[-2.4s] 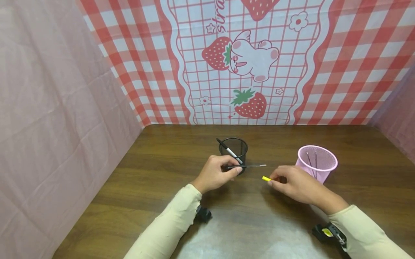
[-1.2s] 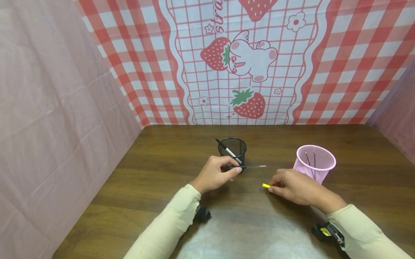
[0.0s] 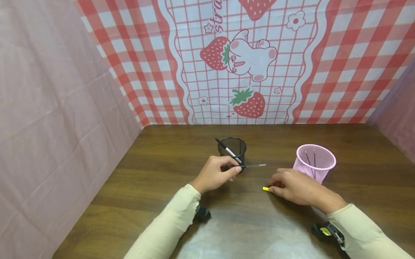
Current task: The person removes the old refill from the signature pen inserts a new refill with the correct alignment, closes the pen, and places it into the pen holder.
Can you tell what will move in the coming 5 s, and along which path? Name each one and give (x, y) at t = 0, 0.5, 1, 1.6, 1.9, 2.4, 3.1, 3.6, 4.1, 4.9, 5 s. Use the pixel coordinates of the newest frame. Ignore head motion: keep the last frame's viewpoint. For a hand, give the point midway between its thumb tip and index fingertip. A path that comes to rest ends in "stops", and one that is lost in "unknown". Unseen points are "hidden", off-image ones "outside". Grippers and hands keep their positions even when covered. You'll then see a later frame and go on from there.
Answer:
black pen grip section: (236, 166) (236, 167) (237, 168) (239, 169) (239, 169) (239, 171) stops
thin pen refill: (255, 165) (255, 166) (256, 167) (257, 169) (257, 169) (257, 171) stops
left hand: (244, 169) (244, 170) (245, 171) (246, 171) (246, 171) (247, 173) stops
right hand: (271, 189) (270, 186) (271, 182) (271, 177) (270, 176) (269, 174) (268, 177) stops

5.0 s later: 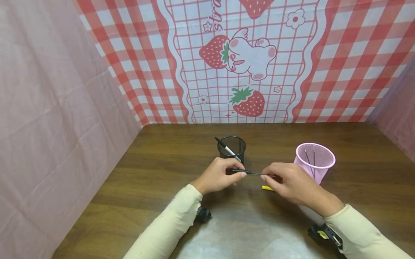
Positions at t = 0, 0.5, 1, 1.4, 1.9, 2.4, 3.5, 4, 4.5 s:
black pen grip section: (241, 171) (238, 169) (236, 166) (235, 166) (235, 166) (233, 166) (230, 166) stops
left hand: (249, 174) (246, 171) (244, 168) (244, 169) (244, 168) stops

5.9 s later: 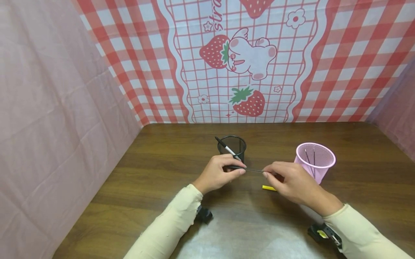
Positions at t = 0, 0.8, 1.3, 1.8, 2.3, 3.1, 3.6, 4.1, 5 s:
thin pen refill: (255, 170) (255, 170) (256, 169) (258, 167) (260, 165) (262, 161) (263, 161) (262, 163) (260, 167)
right hand: (266, 174) (267, 173) (270, 172) (273, 173) (275, 171) (278, 168) (279, 167) (277, 168) (273, 171)

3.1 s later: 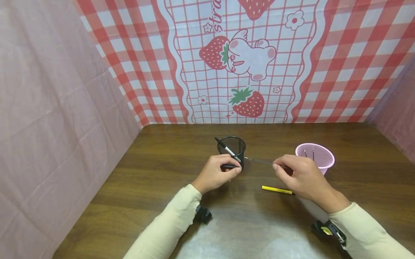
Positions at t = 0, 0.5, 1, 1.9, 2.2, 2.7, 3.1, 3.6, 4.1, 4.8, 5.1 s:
thin pen refill: (261, 161) (262, 161) (261, 163) (260, 168) (260, 171) (263, 175) (263, 177) (263, 179) (262, 185) stops
right hand: (278, 168) (278, 168) (277, 168) (272, 171) (272, 173) (273, 175) (274, 178) (274, 181) (273, 181) (271, 178) (272, 175)

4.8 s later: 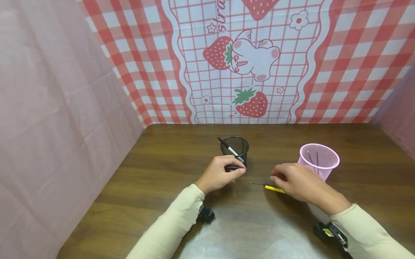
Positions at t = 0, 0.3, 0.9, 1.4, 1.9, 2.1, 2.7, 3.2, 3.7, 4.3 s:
right hand: (274, 178) (276, 176) (285, 169) (290, 166) (298, 158) (302, 156) (307, 152) (308, 155) (307, 154) (310, 157)

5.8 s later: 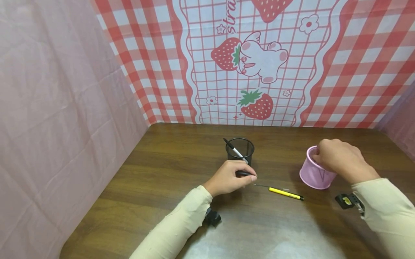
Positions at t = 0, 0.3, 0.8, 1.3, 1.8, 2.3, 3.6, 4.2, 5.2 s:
thin pen refill: hidden hidden hidden hidden (320, 159) (321, 147) (316, 133) (307, 141) (299, 148)
right hand: (321, 158) (320, 159) (319, 160) (320, 158) (319, 151) (321, 146) (318, 137) (309, 142) (302, 151)

